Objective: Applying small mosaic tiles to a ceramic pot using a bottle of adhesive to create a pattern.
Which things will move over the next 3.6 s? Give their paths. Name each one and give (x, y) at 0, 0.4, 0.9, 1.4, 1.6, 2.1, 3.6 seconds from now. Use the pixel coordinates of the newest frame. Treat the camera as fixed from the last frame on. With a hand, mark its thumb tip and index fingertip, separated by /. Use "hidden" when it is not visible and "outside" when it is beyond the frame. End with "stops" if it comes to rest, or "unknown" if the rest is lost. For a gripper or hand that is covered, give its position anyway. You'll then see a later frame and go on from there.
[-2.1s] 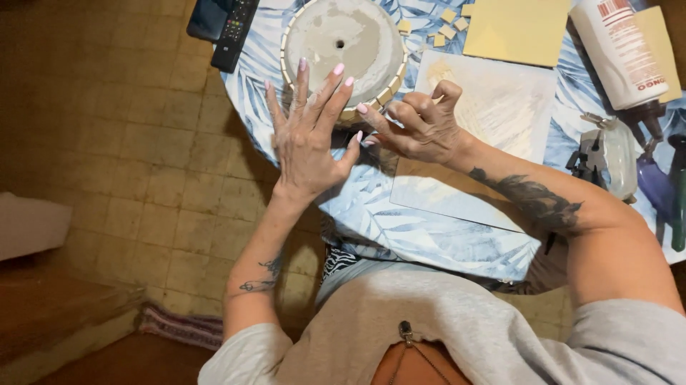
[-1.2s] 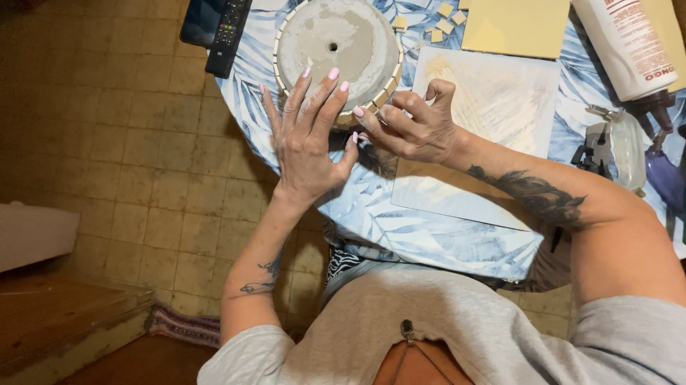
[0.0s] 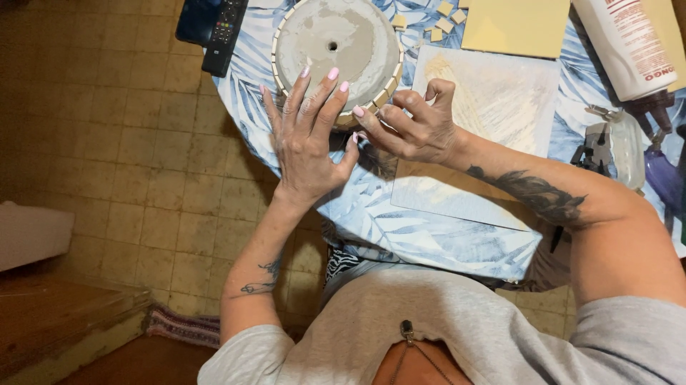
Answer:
right hand: (363, 122)/(359, 108) (365, 120)/(358, 109) (364, 120)/(359, 109) (400, 96)/(406, 96) (369, 120)/(389, 131) (361, 112)/(381, 126) (362, 113)/(382, 126)

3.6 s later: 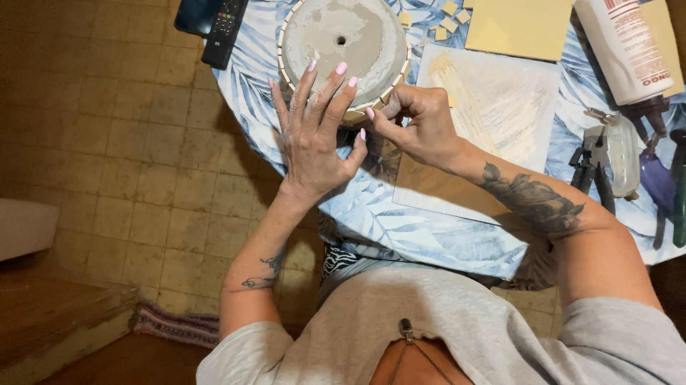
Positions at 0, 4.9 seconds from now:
grey ceramic pot with mosaic tiles: (343, 55) (322, 37)
left hand: (362, 129)/(354, 82) (190, 43)/outside
right hand: (367, 110)/(387, 124) outside

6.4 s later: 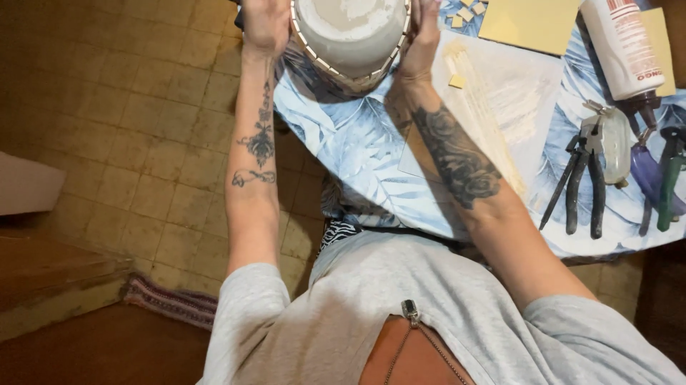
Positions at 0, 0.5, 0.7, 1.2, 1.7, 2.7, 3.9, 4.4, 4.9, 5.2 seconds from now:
small yellow mosaic tile: (457, 81) (457, 81) (457, 81) (457, 81) (457, 81) (474, 137) hidden hidden hidden hidden
left hand: outside (363, 112)/(288, 53) (372, 102)/(296, 56) (373, 100)/(291, 51) (371, 115)/(315, 81) (486, 138)/(487, 118) (474, 225)/(480, 168) stops
right hand: (438, 3)/outside (372, 102)/(410, 16) (365, 96)/(407, 25) (367, 99)/(410, 22) (486, 75)/(485, 66) (485, 128)/(481, 143) (499, 164)/(506, 169) (496, 168)/(505, 170) (460, 88)/(468, 94) (506, 163)/(510, 172)

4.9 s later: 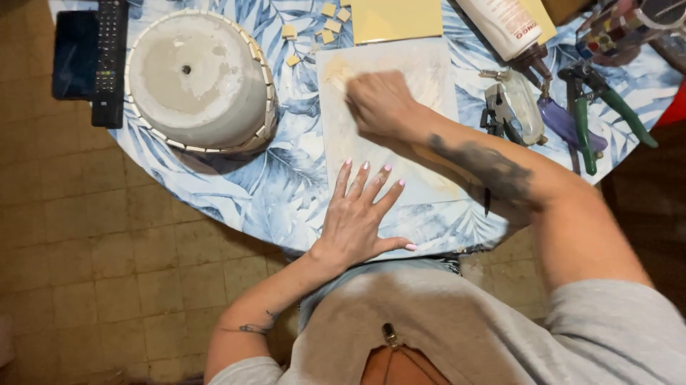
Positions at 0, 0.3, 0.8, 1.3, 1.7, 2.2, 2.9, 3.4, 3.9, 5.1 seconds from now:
left hand: (418, 249)/(402, 183) (415, 249)/(402, 183) (415, 250)/(401, 183) (416, 249)/(402, 182) (418, 238)/(405, 176) (431, 180)/(425, 130) (419, 167)/(415, 148) (395, 205)/(397, 175) stops
right hand: (353, 105)/(364, 106) (427, 166)/(435, 172) (406, 148)/(413, 151) (350, 101)/(359, 100) (451, 166)/(461, 174) (439, 149)/(445, 175) (425, 149)/(434, 171) (400, 151)/(410, 149) (428, 171)/(434, 179) (391, 135)/(401, 138)

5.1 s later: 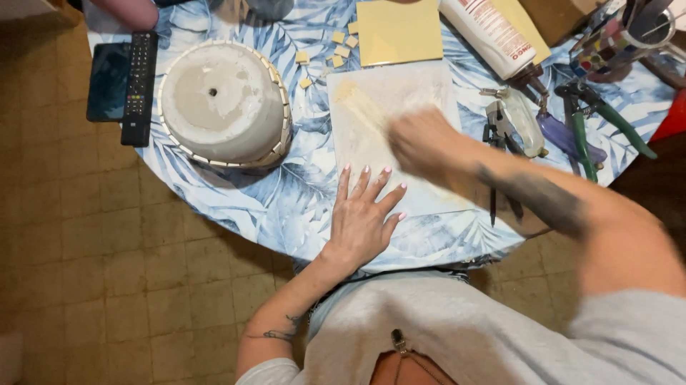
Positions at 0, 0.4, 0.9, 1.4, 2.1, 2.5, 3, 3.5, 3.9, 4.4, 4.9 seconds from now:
left hand: (404, 215)/(405, 188) (410, 203)/(405, 167) (416, 180)/(418, 154) (420, 182)/(416, 153) (408, 214)/(405, 187) stops
right hand: (398, 149)/(408, 152) (437, 158)/(445, 178) (426, 146)/(437, 165) (419, 166)/(435, 184) (352, 110)/(366, 114) (428, 181)/(440, 182) (422, 184)/(435, 184) (363, 125)/(376, 129) (412, 168)/(424, 172) (437, 186)/(449, 194) (387, 137)/(397, 143)

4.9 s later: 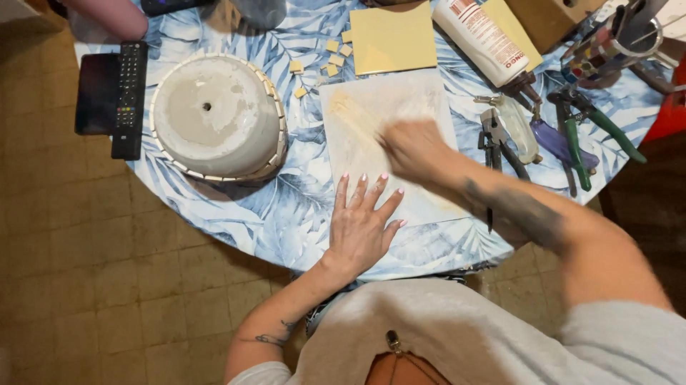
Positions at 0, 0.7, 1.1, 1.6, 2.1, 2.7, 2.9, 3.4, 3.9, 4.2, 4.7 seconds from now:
small yellow mosaic tile: hidden hidden hidden hidden hidden (426, 173) (421, 178) (415, 181) (414, 185) (412, 189) hidden
left hand: (403, 221)/(401, 193) (402, 218)/(401, 191) (403, 218)/(401, 191) (402, 219)/(400, 191) (401, 221)/(401, 192) (424, 202)/(413, 160) (412, 203)/(419, 158) (409, 191)/(412, 174) (409, 194)/(409, 180) (409, 198)/(407, 180) (399, 224)/(400, 198)
right hand: (385, 144)/(395, 149) (395, 162)/(408, 164) (350, 124)/(363, 129) (411, 181)/(425, 187) (440, 203)/(451, 205) (429, 171)/(437, 198) (425, 176)/(431, 200) (423, 172)/(432, 193) (419, 178)/(426, 196) (417, 181)/(425, 201) (427, 194)/(433, 194)

